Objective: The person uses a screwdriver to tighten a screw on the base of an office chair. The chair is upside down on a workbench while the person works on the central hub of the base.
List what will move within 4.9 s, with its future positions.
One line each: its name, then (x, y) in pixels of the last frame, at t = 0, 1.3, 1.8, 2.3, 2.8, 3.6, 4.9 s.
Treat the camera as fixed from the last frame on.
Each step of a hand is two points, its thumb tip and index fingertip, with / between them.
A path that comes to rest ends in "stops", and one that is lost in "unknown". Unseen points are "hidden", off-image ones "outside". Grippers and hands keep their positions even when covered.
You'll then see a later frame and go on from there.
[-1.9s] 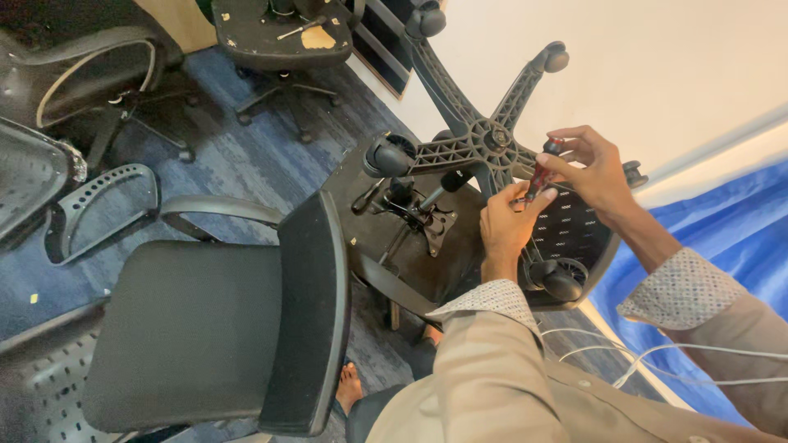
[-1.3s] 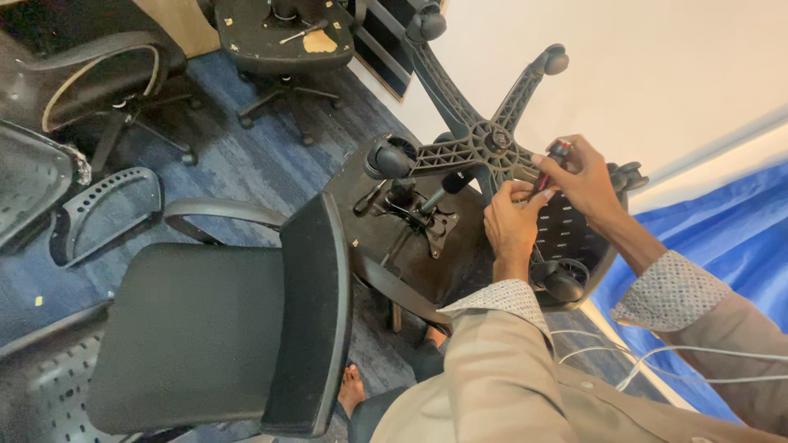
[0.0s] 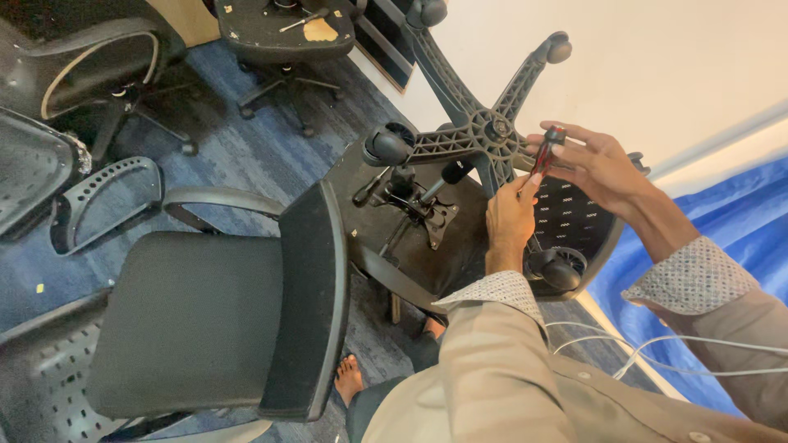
right hand: (559, 146)/(545, 127) (548, 153)/(551, 149) (540, 161)/(543, 146) (545, 157)/(542, 144) (548, 157)/(543, 141) (550, 148)/(538, 143) (555, 155)/(549, 146)

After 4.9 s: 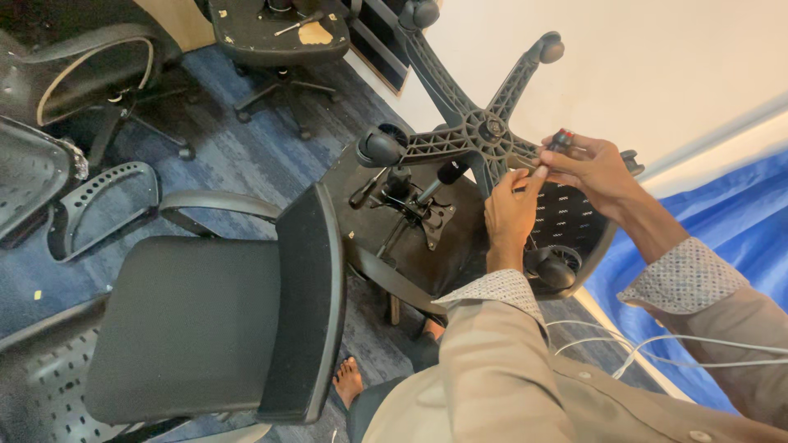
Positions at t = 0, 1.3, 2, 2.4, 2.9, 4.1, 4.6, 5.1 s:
right hand: (548, 153)/(543, 144) (533, 151)/(539, 153) (546, 145)/(539, 120) (528, 149)/(534, 150) (529, 148)/(539, 147) (532, 146)/(532, 147) (529, 147)/(535, 149) (529, 149)/(536, 143)

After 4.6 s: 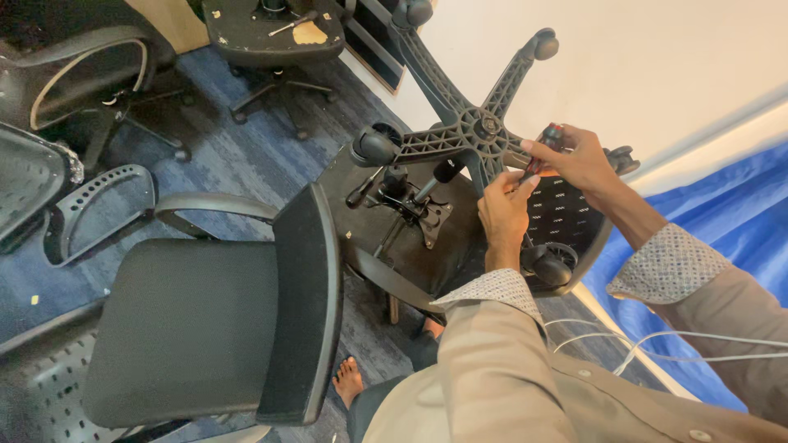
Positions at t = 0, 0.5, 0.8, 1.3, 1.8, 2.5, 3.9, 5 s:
right hand: (526, 147)/(532, 149) (526, 149)/(534, 143) (541, 150)/(536, 122) (542, 150)/(532, 120) (538, 146)/(533, 119) (531, 157)/(535, 134) (531, 146)/(526, 127) (539, 147)/(529, 134)

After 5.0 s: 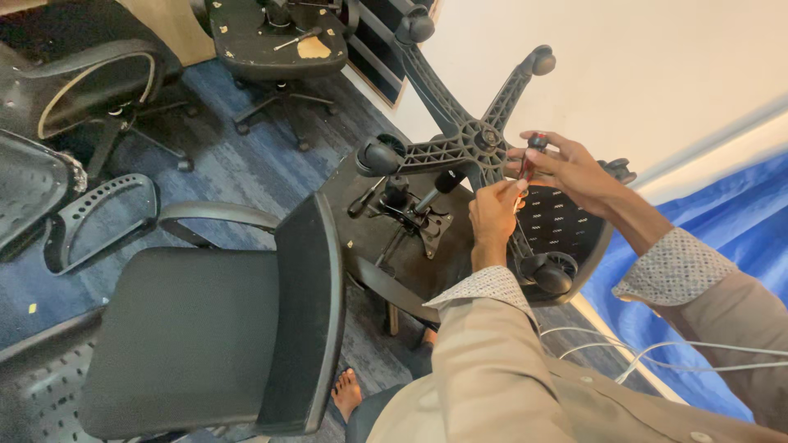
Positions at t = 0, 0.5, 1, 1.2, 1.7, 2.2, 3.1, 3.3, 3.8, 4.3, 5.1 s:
red and black screwdriver: (527, 170) (524, 171) (557, 163) (542, 169) (538, 169) (538, 171) (546, 180) (539, 174) (534, 173) (538, 174) (544, 174)
left hand: (523, 183)/(517, 188) (525, 182)/(517, 184) (534, 179)/(519, 176) (545, 185)/(528, 176) (535, 184)/(530, 186) (535, 181)/(532, 189) (545, 191)/(537, 190) (536, 189)/(535, 190) (535, 186)/(528, 190) (537, 185)/(530, 189) (546, 186)/(532, 188)
right hand: (533, 153)/(523, 140) (528, 156)/(520, 145) (569, 143)/(569, 120) (553, 156)/(552, 136) (550, 155)/(544, 136) (550, 154)/(541, 136) (542, 159)/(556, 148) (551, 166)/(547, 140) (547, 161)/(538, 145) (539, 160)/(538, 156) (557, 157)/(548, 142)

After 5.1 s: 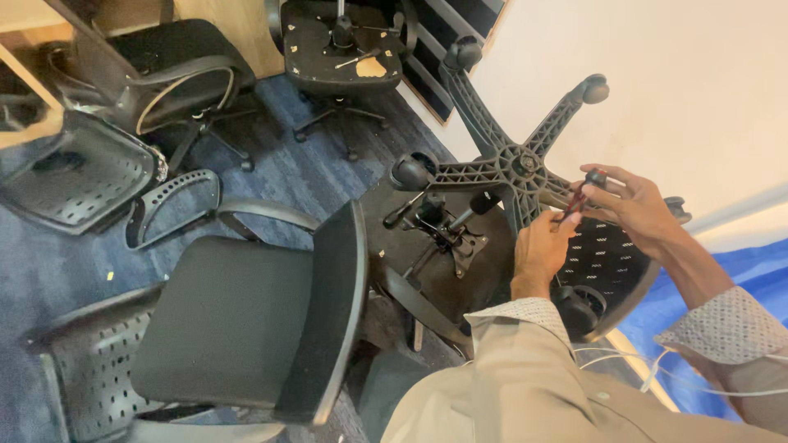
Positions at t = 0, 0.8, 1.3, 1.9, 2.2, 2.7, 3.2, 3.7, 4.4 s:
right hand: (588, 188)/(582, 171) (569, 184)/(576, 181) (566, 188)/(579, 186) (561, 185)/(572, 170) (583, 189)/(579, 176) (587, 192)/(580, 172) (582, 186)/(573, 169) (578, 184)/(572, 173) (587, 189)/(576, 171)

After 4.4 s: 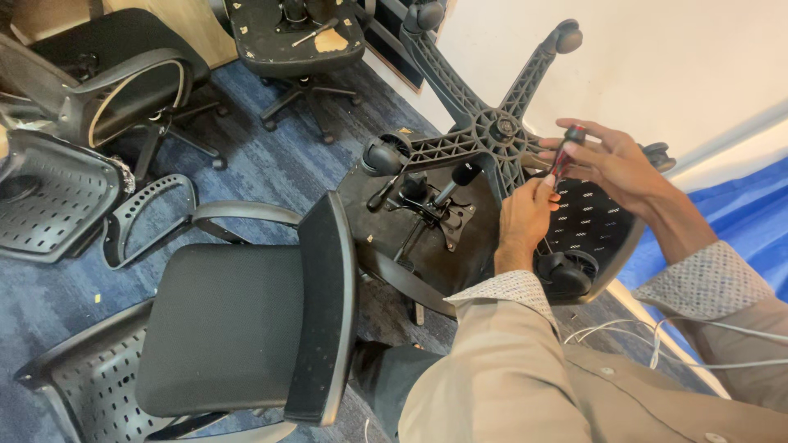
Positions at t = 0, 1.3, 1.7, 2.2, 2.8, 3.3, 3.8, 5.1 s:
right hand: (570, 145)/(558, 126) (563, 143)/(562, 128) (565, 127)/(548, 121) (570, 130)/(559, 126) (577, 130)/(561, 126) (558, 139)/(558, 132) (549, 147)/(560, 142) (575, 149)/(564, 133)

